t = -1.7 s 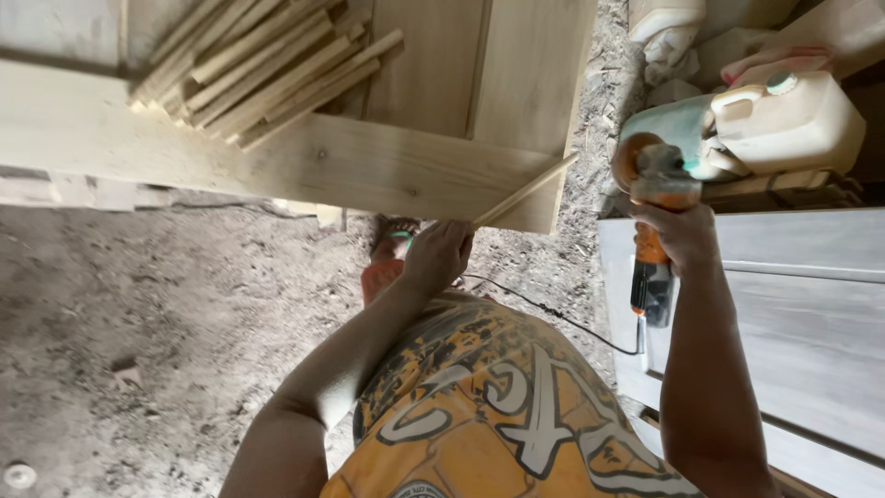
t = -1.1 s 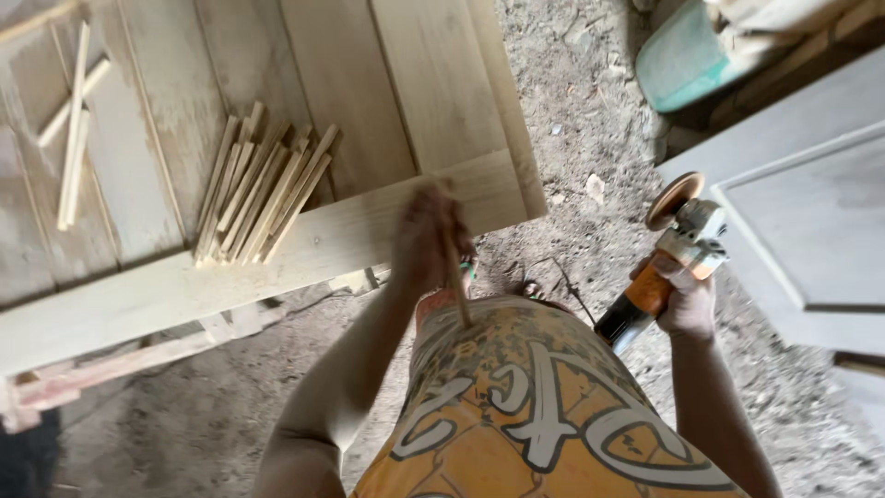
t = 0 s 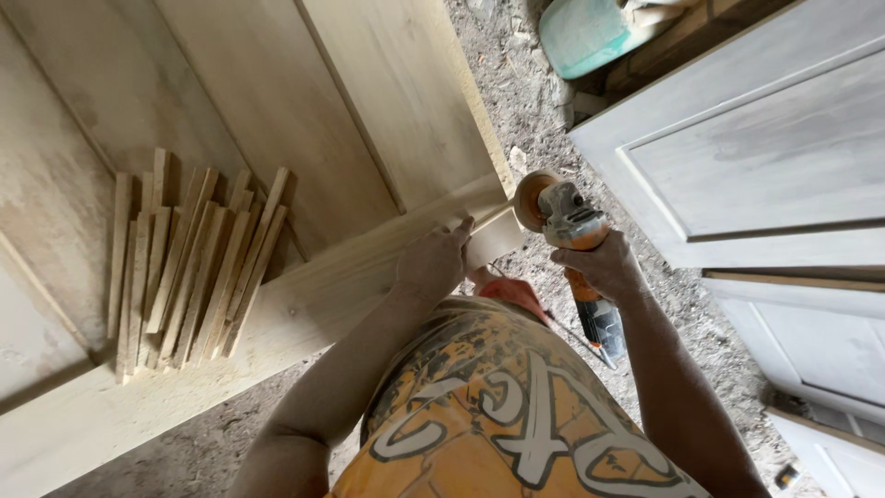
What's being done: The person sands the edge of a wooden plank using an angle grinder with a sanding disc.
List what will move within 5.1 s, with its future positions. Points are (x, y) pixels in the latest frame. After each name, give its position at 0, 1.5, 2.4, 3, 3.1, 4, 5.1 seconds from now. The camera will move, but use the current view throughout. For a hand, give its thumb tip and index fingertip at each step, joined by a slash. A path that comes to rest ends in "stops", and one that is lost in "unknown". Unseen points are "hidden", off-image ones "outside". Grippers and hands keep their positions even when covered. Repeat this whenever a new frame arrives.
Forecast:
orange and black angle grinder: (581, 256) (583, 245) (573, 255) (543, 253) (538, 254) (565, 252) (551, 240)
thin wooden strip: (477, 224) (471, 227) (463, 227) (456, 235) (453, 237) (452, 230) (450, 229)
left hand: (465, 239)/(471, 218) (449, 248)/(455, 221) (443, 252)/(445, 227) (445, 250)/(444, 237) (446, 249)/(442, 245) (438, 246)/(433, 236) (440, 239)/(435, 237)
right hand: (556, 258)/(570, 245) (562, 237)/(566, 230) (552, 252)/(554, 241) (523, 271)/(527, 251) (516, 274)/(522, 252) (542, 269)/(541, 255) (529, 251)/(533, 233)

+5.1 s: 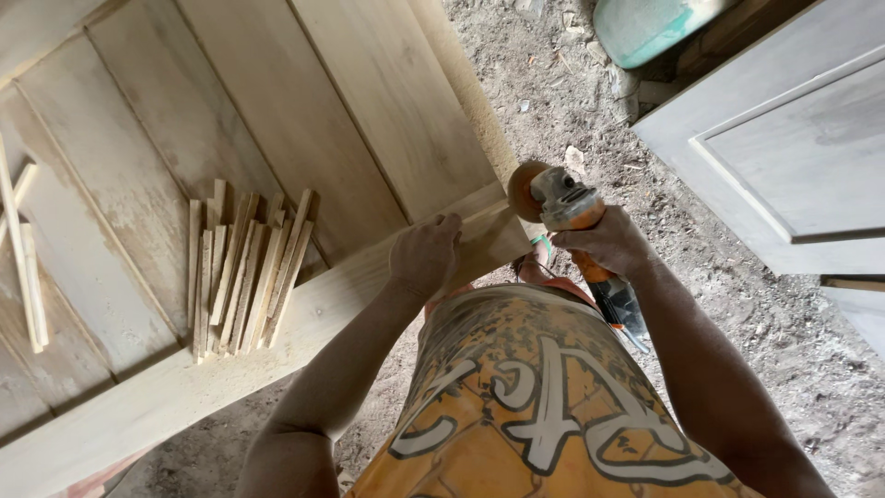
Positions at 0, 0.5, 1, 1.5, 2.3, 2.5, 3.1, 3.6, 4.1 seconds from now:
orange and black angle grinder: (581, 235) (594, 231) (583, 228) (623, 232) (617, 223) (584, 234) (612, 235) (573, 239) (641, 238)
thin wooden strip: (467, 223) (465, 219) (464, 226) (476, 223) (476, 221) (476, 225) (485, 230) (480, 234) (486, 225)
left hand: (458, 233)/(454, 231) (452, 232)/(449, 233) (458, 232)/(451, 234) (458, 236)/(459, 231) (463, 236)/(459, 231) (465, 244)/(462, 238) stops
right hand: (555, 246)/(563, 228) (565, 239)/(570, 223) (557, 244)/(564, 226) (593, 235)/(601, 224) (590, 231)/(598, 215) (560, 248)/(569, 227) (587, 242)/(593, 228) (547, 256)/(554, 235) (613, 239)/(626, 230)

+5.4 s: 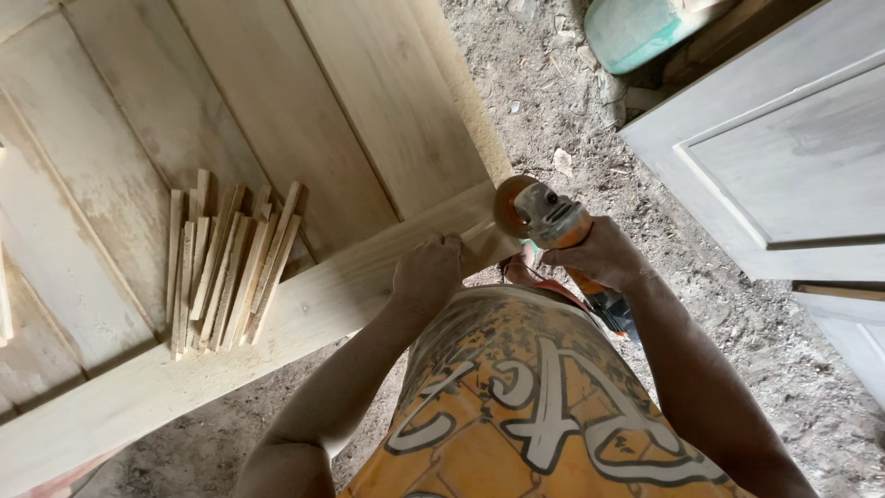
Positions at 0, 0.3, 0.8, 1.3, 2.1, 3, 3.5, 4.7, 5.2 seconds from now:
orange and black angle grinder: (567, 246) (613, 234) (585, 247) (582, 237) (646, 230) (635, 276) (613, 240) (680, 181) (610, 256)
thin wooden strip: (467, 235) (474, 229) (467, 235) (470, 237) (298, 199) outside outside outside hidden
thin wooden strip: (174, 256) (174, 256) (174, 256) (174, 256) (174, 256) (174, 256) (148, 296) (477, 171) (491, 190)
left hand: (456, 256)/(449, 245) (453, 252)/(449, 243) (456, 253)/(453, 257) (464, 244)/(457, 255) (298, 257)/(323, 243) (178, 281)/(186, 277) (171, 308)/(171, 298) (450, 213)/(443, 192) (454, 228)/(449, 202)
right hand: (544, 265)/(554, 246) (587, 242)/(595, 234) (557, 261)/(565, 240) (558, 257)/(566, 236) (645, 214)/(644, 197) (633, 264)/(637, 244) (616, 239)/(612, 226) (677, 177)/(667, 169) (603, 257)/(601, 233)

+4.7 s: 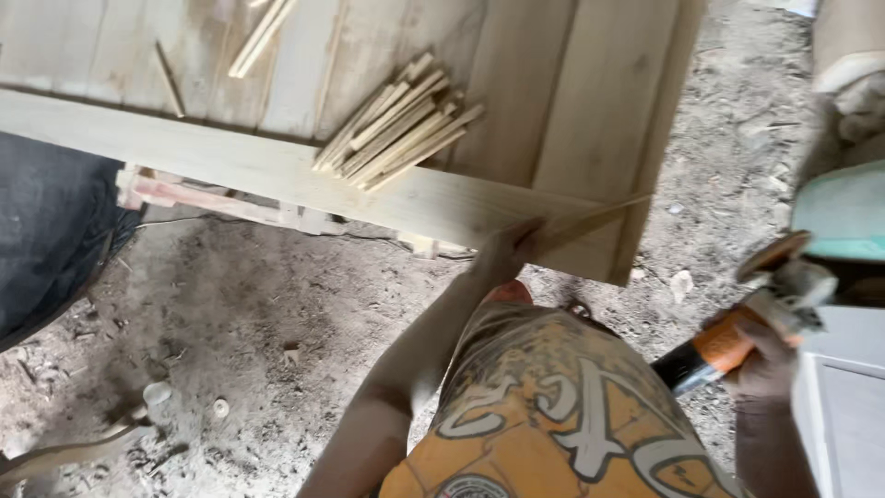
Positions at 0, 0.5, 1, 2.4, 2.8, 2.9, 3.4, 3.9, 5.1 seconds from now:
orange and black angle grinder: (740, 329) (647, 350) (614, 326) (602, 327) (607, 327) (623, 330) (688, 360) (595, 325) (670, 362)
thin wooden strip: (581, 217) (583, 240) (561, 249) (556, 251) (557, 252) (564, 248) (570, 251) (557, 245) (572, 253)
left hand: (535, 236)/(538, 216) (529, 249)/(539, 227) (526, 256)/(543, 234) (534, 257)/(536, 246) (531, 255)/(534, 244) (529, 256)/(533, 244) (521, 257)/(524, 245) (533, 252)/(533, 240) (520, 259)/(519, 252)
right hand: (740, 324)/(735, 313) (640, 347)/(651, 327) (584, 322)/(606, 317) (570, 319)/(589, 319) (578, 321)/(597, 320) (592, 322)/(614, 323) (667, 339)/(682, 340) (570, 320)/(585, 318) (653, 345)/(676, 346)

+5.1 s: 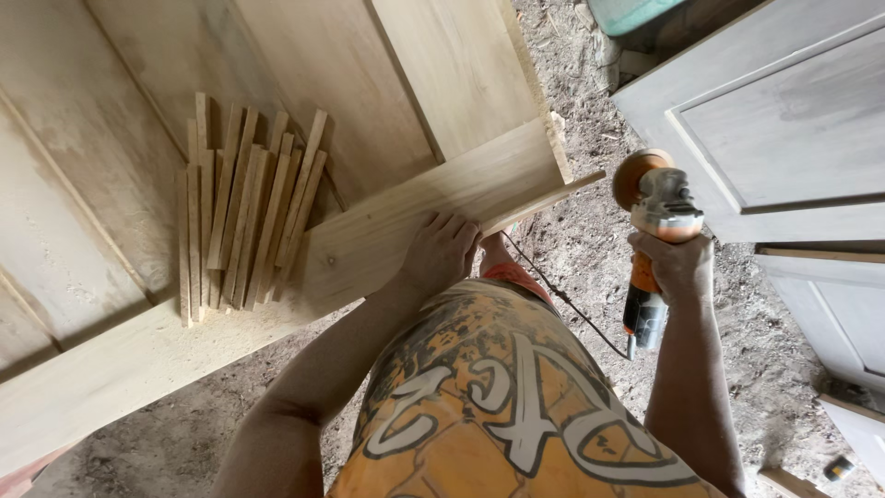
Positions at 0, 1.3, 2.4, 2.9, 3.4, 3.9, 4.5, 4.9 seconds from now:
orange and black angle grinder: (655, 246) (563, 262) (625, 259) (605, 253) (564, 256) (642, 252) (624, 259) (634, 260)
thin wooden strip: (526, 209) (499, 215) (513, 213) (511, 206) (497, 215) (524, 204) (520, 210) (525, 202)
left hand: (480, 237)/(474, 231) (484, 214)/(484, 213) (469, 225)/(471, 222) (475, 210)/(475, 210) (470, 218)/(474, 216) (467, 225)/(469, 223) (473, 223)/(473, 211) (478, 221)/(477, 205)
right hand: (634, 240)/(652, 228) (539, 269)/(555, 253) (602, 260)/(617, 251) (581, 255)/(591, 243) (535, 261)/(547, 247) (615, 244)/(629, 242) (594, 257)/(608, 246) (603, 263)/(619, 253)

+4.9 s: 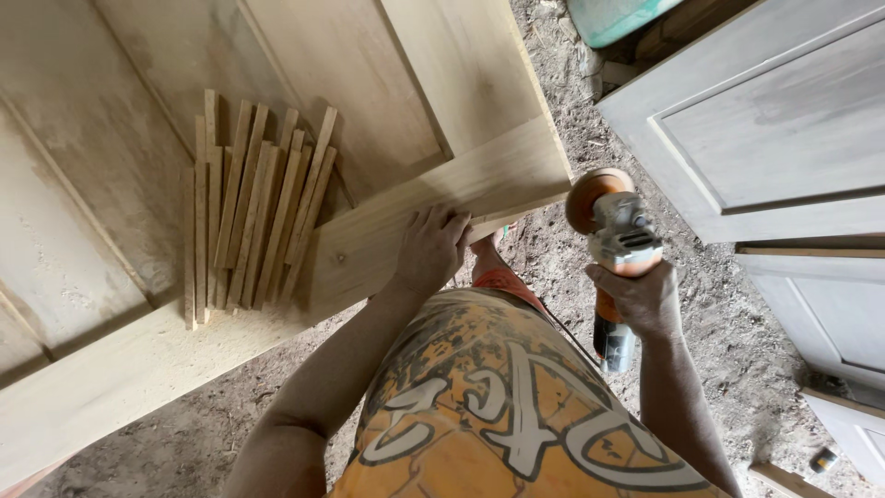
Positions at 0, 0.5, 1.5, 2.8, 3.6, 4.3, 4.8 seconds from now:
orange and black angle grinder: (622, 266) (643, 273) (568, 266) (645, 248) (590, 277) (558, 262) (619, 250)
thin wooden strip: (514, 212) (517, 209) (501, 219) (522, 211) (520, 208) (491, 228) (513, 212)
right hand: (593, 269)/(608, 259) (616, 275)/(632, 266) (542, 274)/(556, 261) (623, 237)/(635, 228) (567, 279)/(576, 267) (535, 272)/(548, 259) (593, 248)/(605, 241)

